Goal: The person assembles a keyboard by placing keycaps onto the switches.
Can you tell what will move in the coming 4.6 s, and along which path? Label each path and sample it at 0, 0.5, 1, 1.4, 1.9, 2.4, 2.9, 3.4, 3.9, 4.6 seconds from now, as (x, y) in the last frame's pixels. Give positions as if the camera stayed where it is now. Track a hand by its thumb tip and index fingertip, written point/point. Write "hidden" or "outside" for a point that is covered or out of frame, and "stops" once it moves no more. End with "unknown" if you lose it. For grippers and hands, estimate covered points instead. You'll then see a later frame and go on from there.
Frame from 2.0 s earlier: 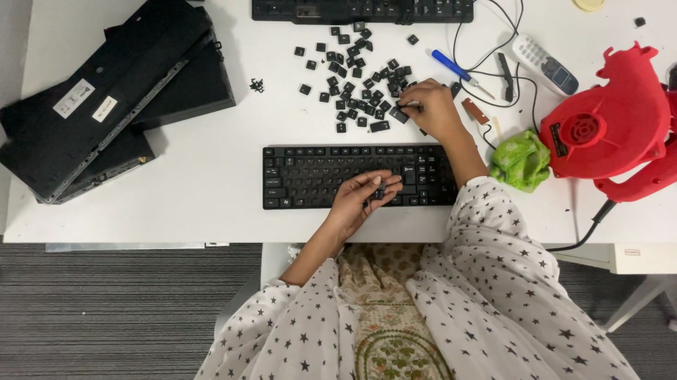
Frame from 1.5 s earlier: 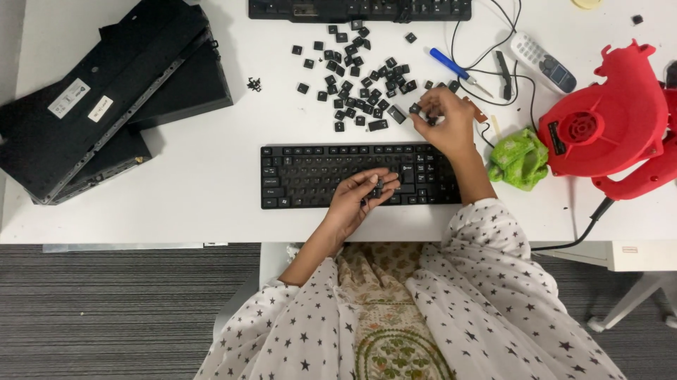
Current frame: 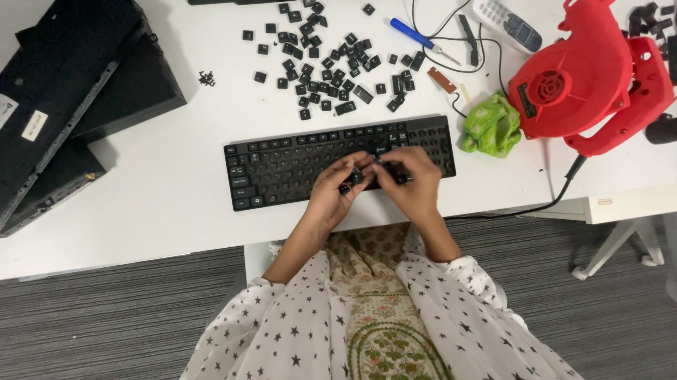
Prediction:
handful of black keycaps: (352, 179) (348, 175) (328, 169) (326, 167) (306, 170) (291, 167) (274, 169) (283, 170) (324, 166) (344, 172)
black keycap: hidden hidden hidden hidden hidden hidden (328, 92) (360, 90) (468, 128) (437, 133)
left hand: (348, 161)/(363, 154) (345, 164)/(352, 156) (322, 157)/(330, 149) (318, 156)/(325, 146) (260, 157)/(312, 144) (217, 174)/(294, 138) (202, 179)/(275, 140) (211, 178)/(283, 142) (255, 160)/(330, 139) (273, 157)/(356, 145)
right hand: (381, 164)/(387, 154) (357, 169)/(355, 162) (395, 143)/(397, 137) (396, 140)/(396, 133) (374, 100)/(375, 91) (350, 92)/(348, 83) (329, 96)/(331, 83) (359, 93)/(360, 84) (470, 132)/(477, 125) (438, 136)/(442, 125)

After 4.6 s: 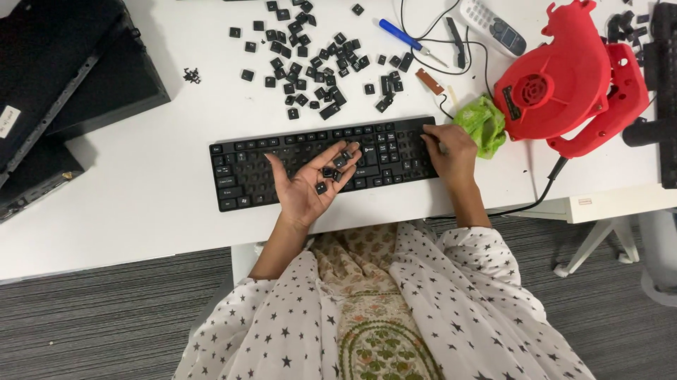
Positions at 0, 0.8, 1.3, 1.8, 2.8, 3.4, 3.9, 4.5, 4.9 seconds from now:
black keycap: (369, 89) (369, 89) (369, 89) (369, 89) (369, 89) (369, 89) (371, 88) (404, 132) (405, 134)
right hand: (426, 136)/(430, 126) (434, 148)/(420, 135) (429, 138)/(423, 123) (423, 134)/(418, 121) (419, 131)/(417, 128) (421, 130)/(412, 124) (372, 97)/(369, 85) (407, 136)/(406, 129) (407, 137)/(406, 130)

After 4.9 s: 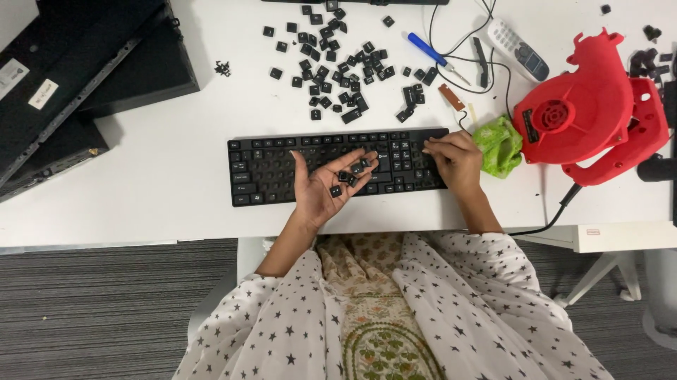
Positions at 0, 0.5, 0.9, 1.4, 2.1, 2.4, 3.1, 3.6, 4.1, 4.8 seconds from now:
black keycap: hidden hidden hidden hidden (355, 177) (356, 178) (422, 139) (421, 142) (419, 140) (414, 143)
right hand: (427, 149)/(427, 142) (418, 156)/(425, 144) (416, 109)/(420, 107) (413, 122)/(411, 113) (363, 182)/(362, 171) (357, 187)/(360, 170) (423, 144)/(424, 136) (422, 145)/(422, 139) (419, 147)/(422, 126) (415, 147)/(414, 136)

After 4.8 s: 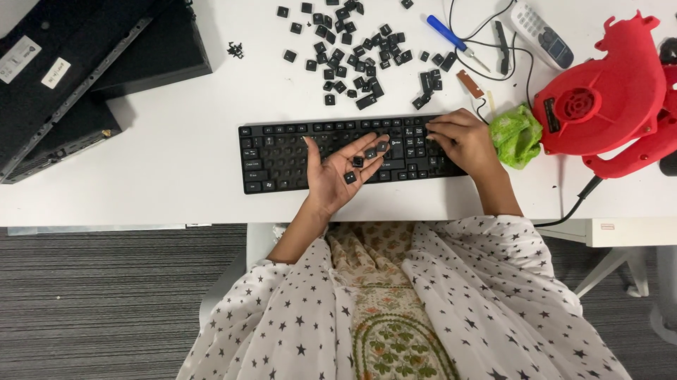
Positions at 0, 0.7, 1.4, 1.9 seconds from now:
handful of black keycaps: (364, 159) (363, 159) (360, 159) (272, 158)
left hand: (303, 138)/(375, 136) (303, 137)/(374, 136) (300, 137)/(372, 135) (193, 162)/(276, 129)
right hand: (429, 136)/(429, 125) (436, 138)/(426, 130) (430, 136)/(428, 128) (379, 137)/(386, 115)

